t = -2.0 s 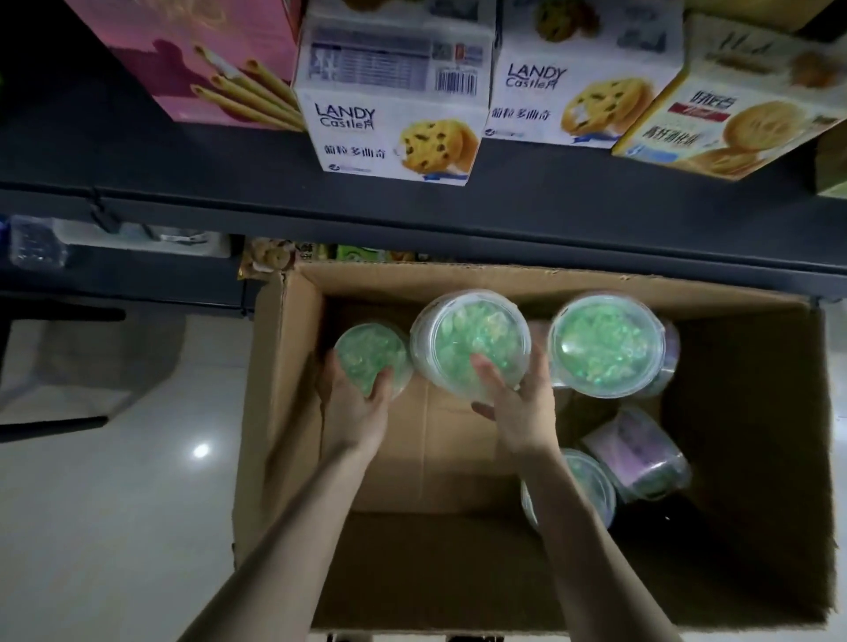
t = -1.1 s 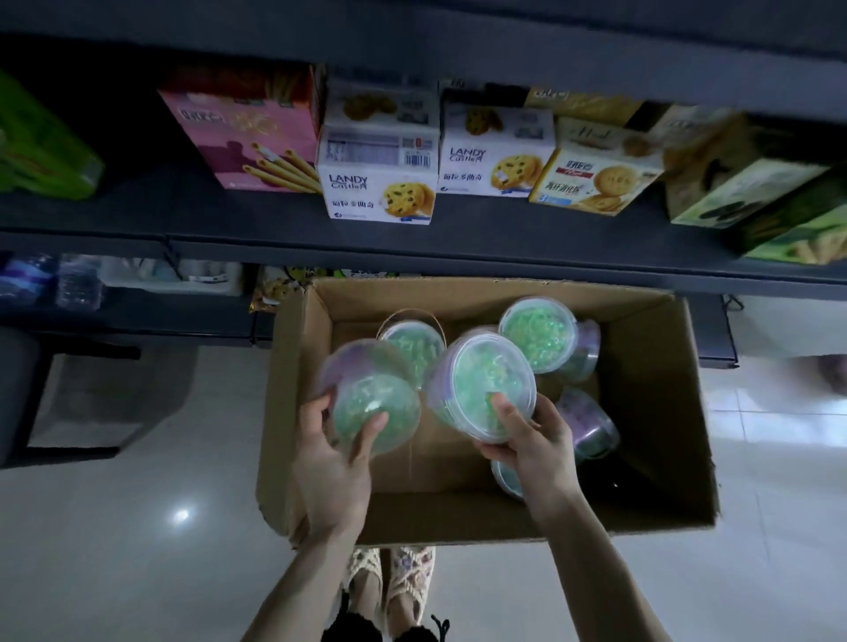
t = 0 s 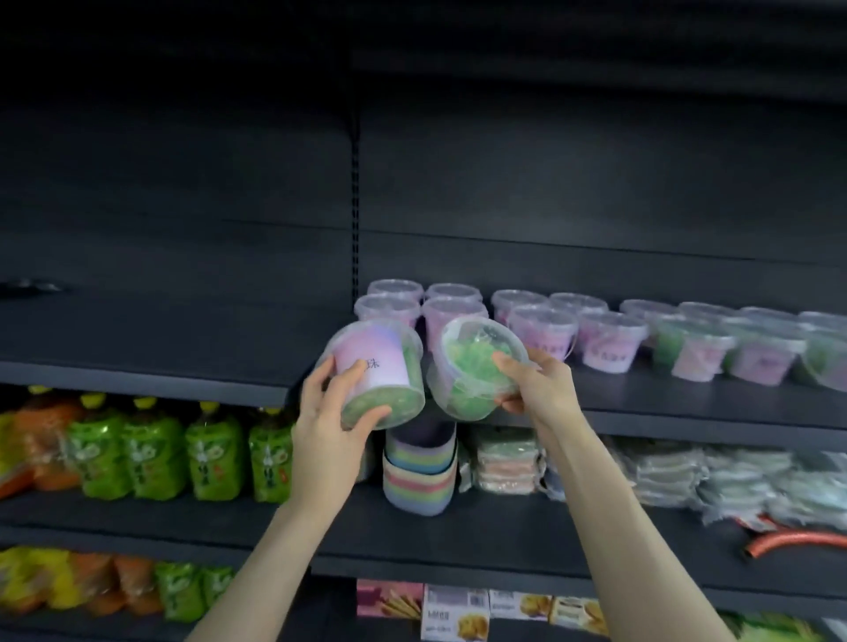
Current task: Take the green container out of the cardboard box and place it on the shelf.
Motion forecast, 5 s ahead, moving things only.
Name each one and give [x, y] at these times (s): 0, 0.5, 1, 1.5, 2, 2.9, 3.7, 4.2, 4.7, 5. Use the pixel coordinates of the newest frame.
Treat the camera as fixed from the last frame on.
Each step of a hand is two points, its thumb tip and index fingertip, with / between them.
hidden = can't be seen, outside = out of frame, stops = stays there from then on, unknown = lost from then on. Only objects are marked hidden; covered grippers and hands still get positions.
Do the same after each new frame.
clear tub of green pods with pink label: [377, 372] [383, 352] [377, 356] [367, 349] stops
clear tub of green pods with pink label: [474, 368] [456, 351] [458, 345] [458, 345] [458, 345] [466, 355] stops
left hand: [381, 411]/[365, 365] [381, 380]/[372, 343] [340, 337]/[329, 323] [351, 350]/[316, 318] [345, 340]/[337, 323] [458, 378]/[429, 327] [462, 377]/[434, 342] [448, 383]/[434, 356] [545, 526]/[541, 524] outside
right hand: [496, 351]/[503, 352] [486, 316]/[506, 317] [384, 348]/[416, 320] [376, 359]/[398, 317] [381, 338]/[405, 317] [467, 354]/[482, 334] [474, 350]/[492, 321] [472, 353]/[497, 321] [612, 505]/[612, 512] outside

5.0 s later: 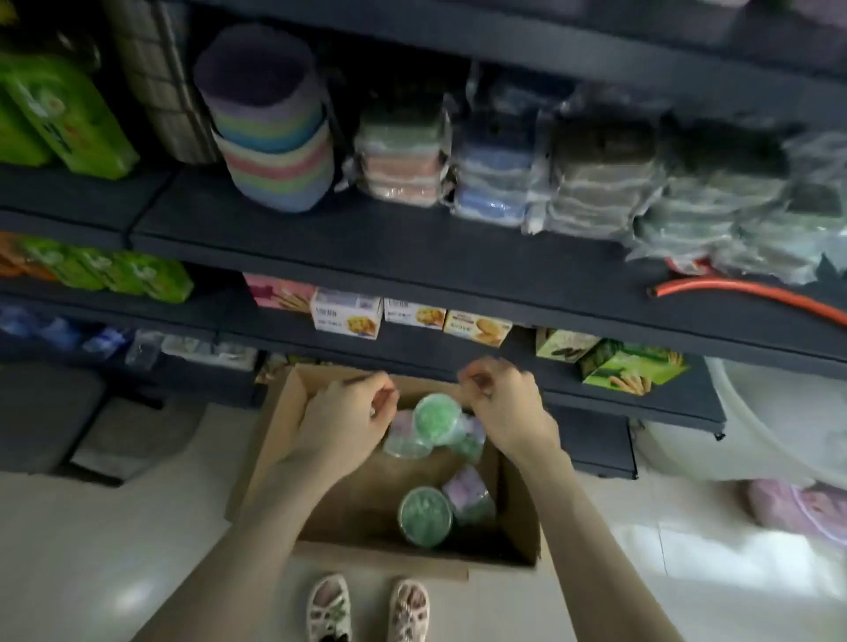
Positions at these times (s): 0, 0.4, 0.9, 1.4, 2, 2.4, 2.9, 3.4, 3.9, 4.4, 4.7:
clear tub of green pods with pink label: [425, 516] [425, 516] [425, 515] [426, 473] outside outside outside outside outside outside outside
clear tub of green pods with pink label: [468, 495] [468, 495] [467, 490] [492, 450] outside outside outside outside outside outside outside
left hand: [396, 393]/[394, 396] [415, 486]/[413, 488] [425, 502]/[405, 492] [416, 461]/[400, 462] outside outside outside outside outside outside outside
right hand: [465, 371]/[465, 374] [468, 477]/[466, 474] [470, 491]/[474, 489] [505, 452]/[501, 443] outside outside outside outside outside outside outside

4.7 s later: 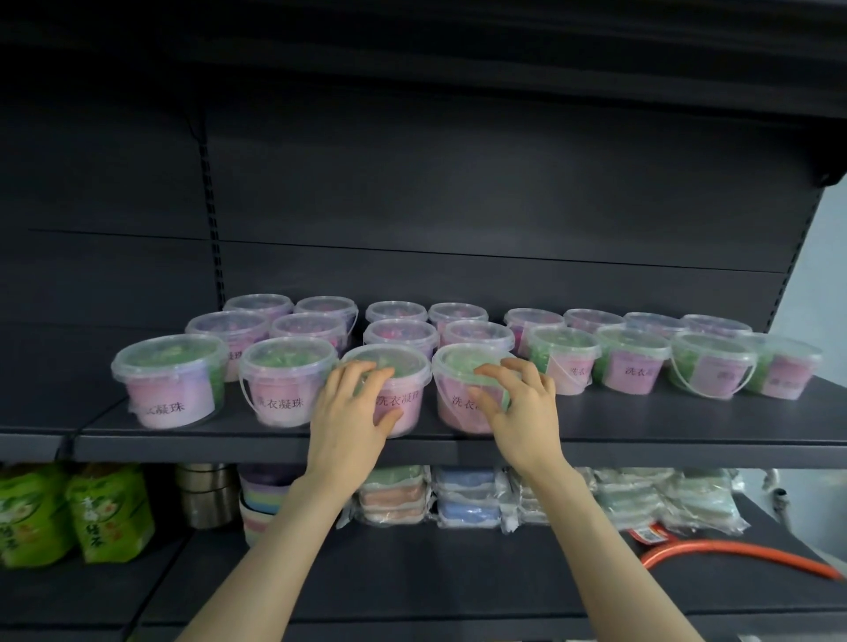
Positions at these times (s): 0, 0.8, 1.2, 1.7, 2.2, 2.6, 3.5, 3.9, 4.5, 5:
clear tub of green pods with pink label: outside outside outside outside outside outside outside outside [673, 461] [616, 402]
clear tub of green pods with pink label: outside outside outside outside outside outside outside outside [789, 462] [704, 392]
left hand: [395, 415]/[387, 371] [391, 466]/[390, 448] outside outside outside outside outside outside [640, 426]/[620, 450] [590, 352]/[570, 376]
right hand: [473, 388]/[476, 369] [483, 455]/[483, 438] outside outside outside outside outside outside [843, 442]/outside [730, 374]/[732, 366]

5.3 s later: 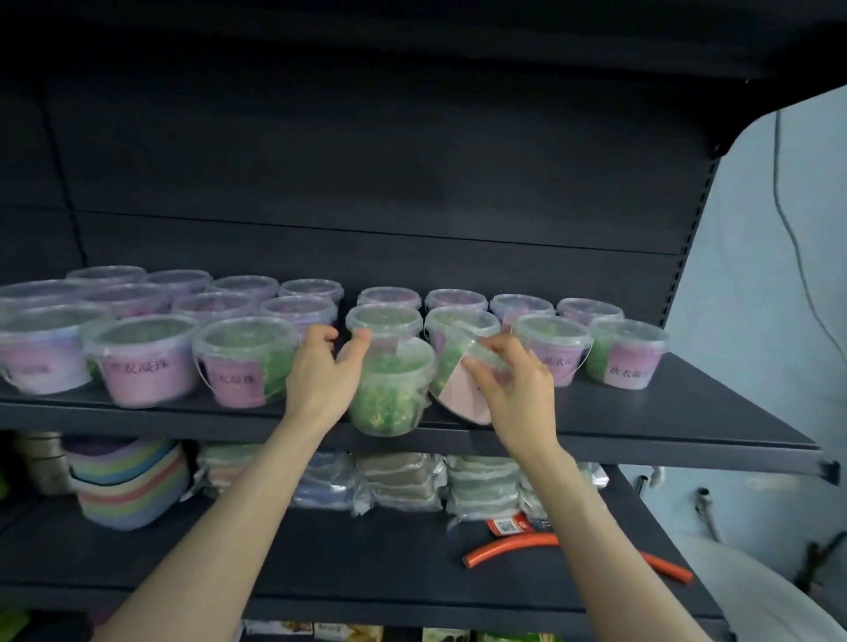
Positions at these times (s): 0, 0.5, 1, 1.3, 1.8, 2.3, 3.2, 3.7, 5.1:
clear tub of green pods with pink label: [390, 384] [377, 374] [383, 378] [379, 374] [375, 373] [367, 370] stops
left hand: [368, 325]/[343, 332] [370, 375]/[370, 360] [392, 387]/[369, 365] [393, 389]/[384, 360] [381, 395]/[367, 361] [372, 396]/[356, 357] [251, 629]/[250, 634] outside outside
right hand: [466, 356]/[478, 345] [470, 380]/[481, 349] [461, 386]/[488, 360] [459, 377]/[484, 355] [460, 390]/[473, 362] [447, 383]/[462, 354] [327, 603]/[335, 617] outside outside

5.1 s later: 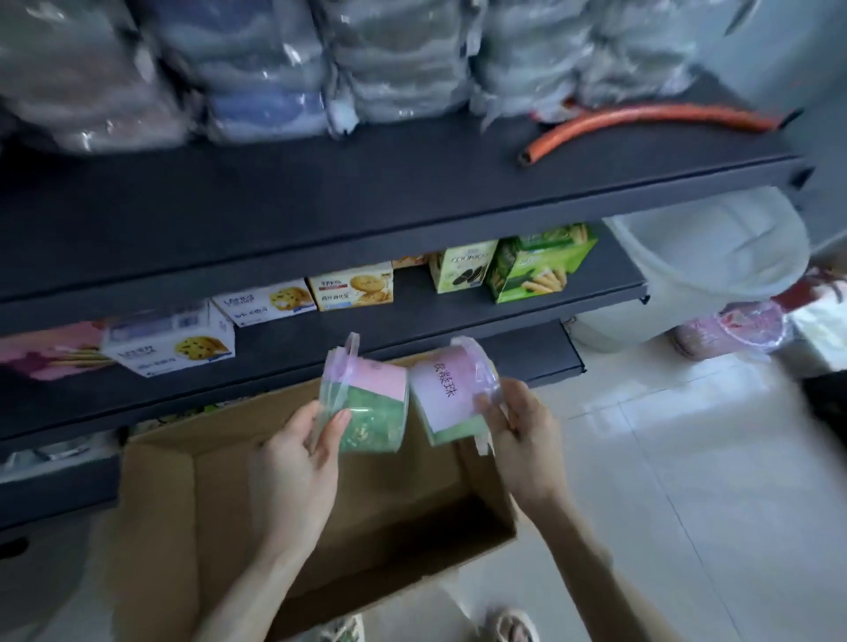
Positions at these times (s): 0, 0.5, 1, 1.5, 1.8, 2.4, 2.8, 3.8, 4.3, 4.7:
clear tub of green pods with pink label: [454, 392] outside hidden hidden hidden hidden hidden hidden hidden hidden
left hand: [347, 411]/[346, 421] outside unknown
right hand: [480, 391]/[481, 399] outside unknown

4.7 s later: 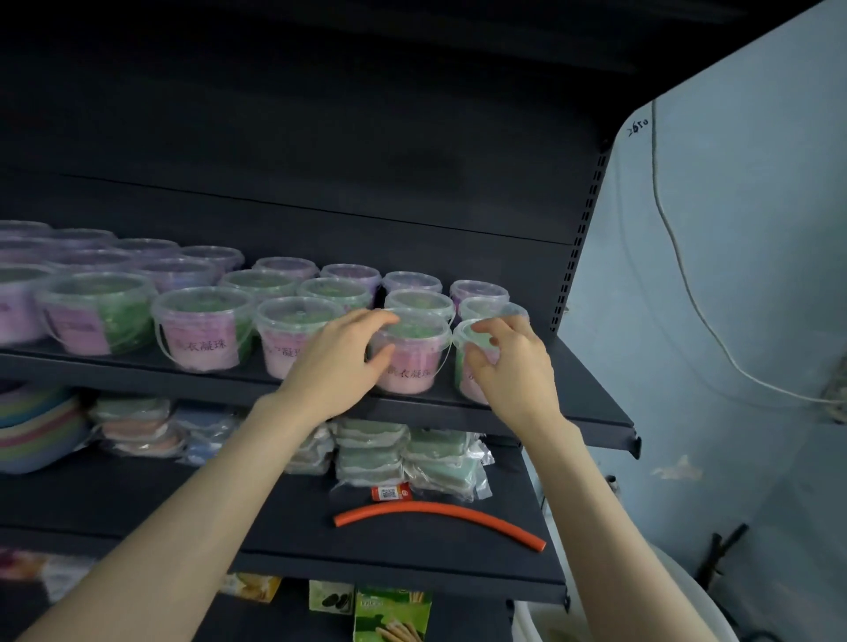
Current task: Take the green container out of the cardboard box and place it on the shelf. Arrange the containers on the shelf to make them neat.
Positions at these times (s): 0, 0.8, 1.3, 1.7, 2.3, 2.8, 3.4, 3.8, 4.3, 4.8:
clear tub of green pods with pink label: [410, 351] [79, 396] hidden hidden hidden hidden hidden hidden hidden hidden
clear tub of green pods with pink label: [484, 359] [112, 431] hidden hidden hidden hidden hidden hidden hidden hidden
clear tub of purple pods with pink label: hidden outside outside outside outside [5, 228] [3, 227] [6, 229] [2, 227] outside
clear tub of purple pods with pink label: hidden [83, 240] [83, 240] [83, 240] [80, 244] [87, 244] [80, 242] [78, 242] [75, 240] outside
left hand: [391, 340]/[398, 312] outside outside outside outside/[20, 222] [4, 222]/[30, 225] [1, 226]/[27, 225] [7, 226]/[32, 226] [1, 228]/[25, 225] outside
right hand: [472, 340]/[473, 322] outside outside outside [29, 223]/[64, 221] [28, 227]/[88, 231] [32, 231]/[82, 230] [37, 232]/[84, 229] [39, 232]/[86, 230] outside/[2, 229]

